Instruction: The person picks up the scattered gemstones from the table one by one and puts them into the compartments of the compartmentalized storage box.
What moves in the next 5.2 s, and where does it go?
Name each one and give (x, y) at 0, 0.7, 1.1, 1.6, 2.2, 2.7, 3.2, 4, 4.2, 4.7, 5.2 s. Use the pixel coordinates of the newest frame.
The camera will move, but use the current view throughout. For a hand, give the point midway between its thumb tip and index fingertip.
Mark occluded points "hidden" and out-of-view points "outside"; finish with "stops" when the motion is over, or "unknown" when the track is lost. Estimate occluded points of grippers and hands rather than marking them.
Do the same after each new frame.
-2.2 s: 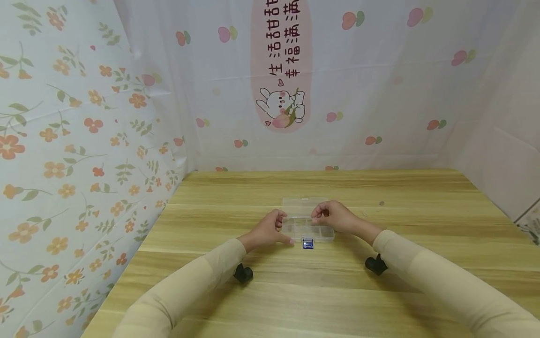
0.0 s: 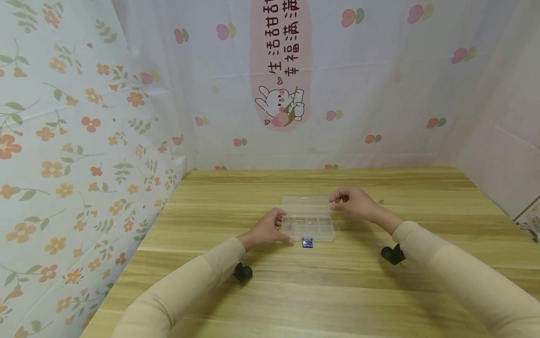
small grayish gemstone: (381, 201) (381, 201) (381, 201) (381, 201) (381, 202) (380, 202) (380, 202) (377, 200) (371, 200) (360, 197) (346, 202)
right hand: (335, 206) (365, 195) (377, 195) (384, 199) (383, 202) (383, 202) (383, 202) (380, 200) (375, 199) (364, 198) (350, 202)

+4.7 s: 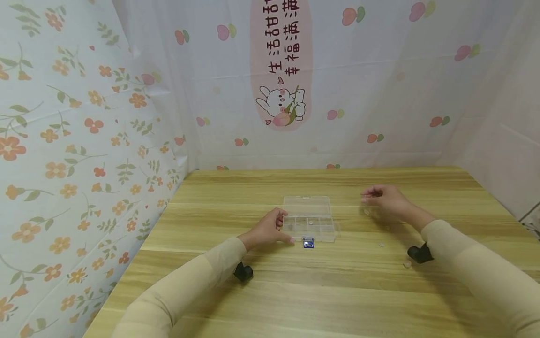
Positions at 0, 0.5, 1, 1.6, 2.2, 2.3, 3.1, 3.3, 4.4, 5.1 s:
small grayish gemstone: (361, 197) (347, 202) (337, 208) (328, 216) (326, 219) (325, 219) (324, 221) stops
right hand: (366, 198) (352, 202) (341, 209) (333, 218) (330, 220) (329, 220) (328, 221) (328, 221) (350, 215) (374, 222)

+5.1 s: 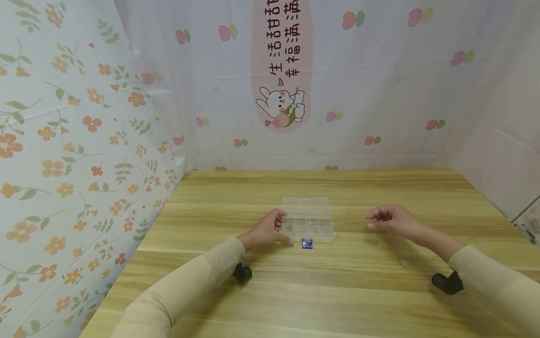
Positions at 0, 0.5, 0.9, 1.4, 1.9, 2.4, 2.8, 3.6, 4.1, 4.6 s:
pale pink gemstone: (404, 265) (404, 265) (404, 265) (404, 265) (404, 265) (404, 265) (403, 264) (392, 252) (373, 237) (356, 226)
right hand: (373, 223) (395, 240) (405, 253) (410, 262) (408, 265) (408, 267) (408, 267) (397, 255) (377, 239) (358, 228)

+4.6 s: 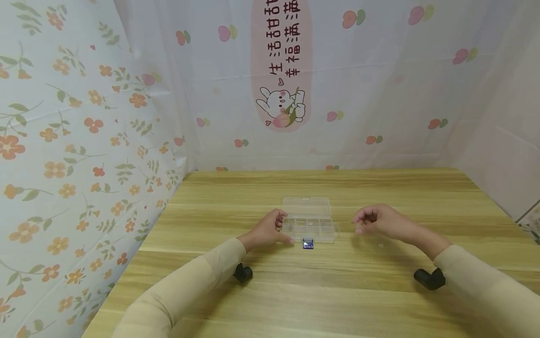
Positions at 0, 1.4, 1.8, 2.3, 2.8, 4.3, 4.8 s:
pale pink gemstone: (357, 226) (303, 221) (294, 224) (290, 227) (288, 229) (288, 233) (288, 233)
right hand: (359, 228) (305, 222) (296, 224) (291, 228) (288, 231) (291, 229) (307, 222)

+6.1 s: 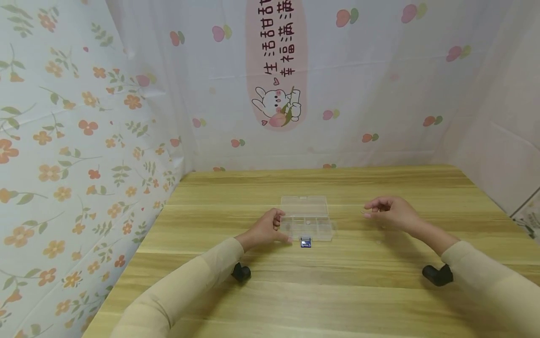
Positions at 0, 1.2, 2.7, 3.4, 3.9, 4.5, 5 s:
small amber gemstone: hidden (382, 226) (381, 227) (379, 226) (372, 220) (355, 217) (337, 217)
right hand: (370, 212) (385, 224) (384, 230) (382, 228) (374, 221) (359, 218) (342, 219)

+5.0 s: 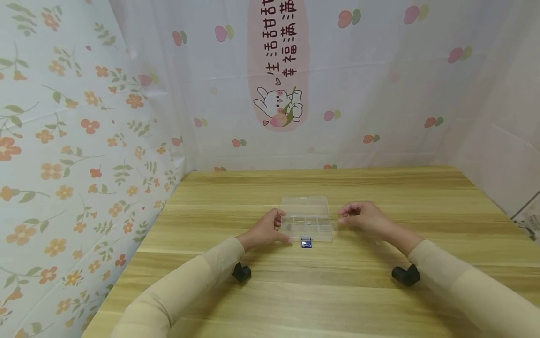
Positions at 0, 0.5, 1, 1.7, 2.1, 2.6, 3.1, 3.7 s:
small amber gemstone: (338, 218) (320, 218) (308, 220) (299, 226) stops
right hand: (343, 219) (325, 218) (312, 222) (302, 227) stops

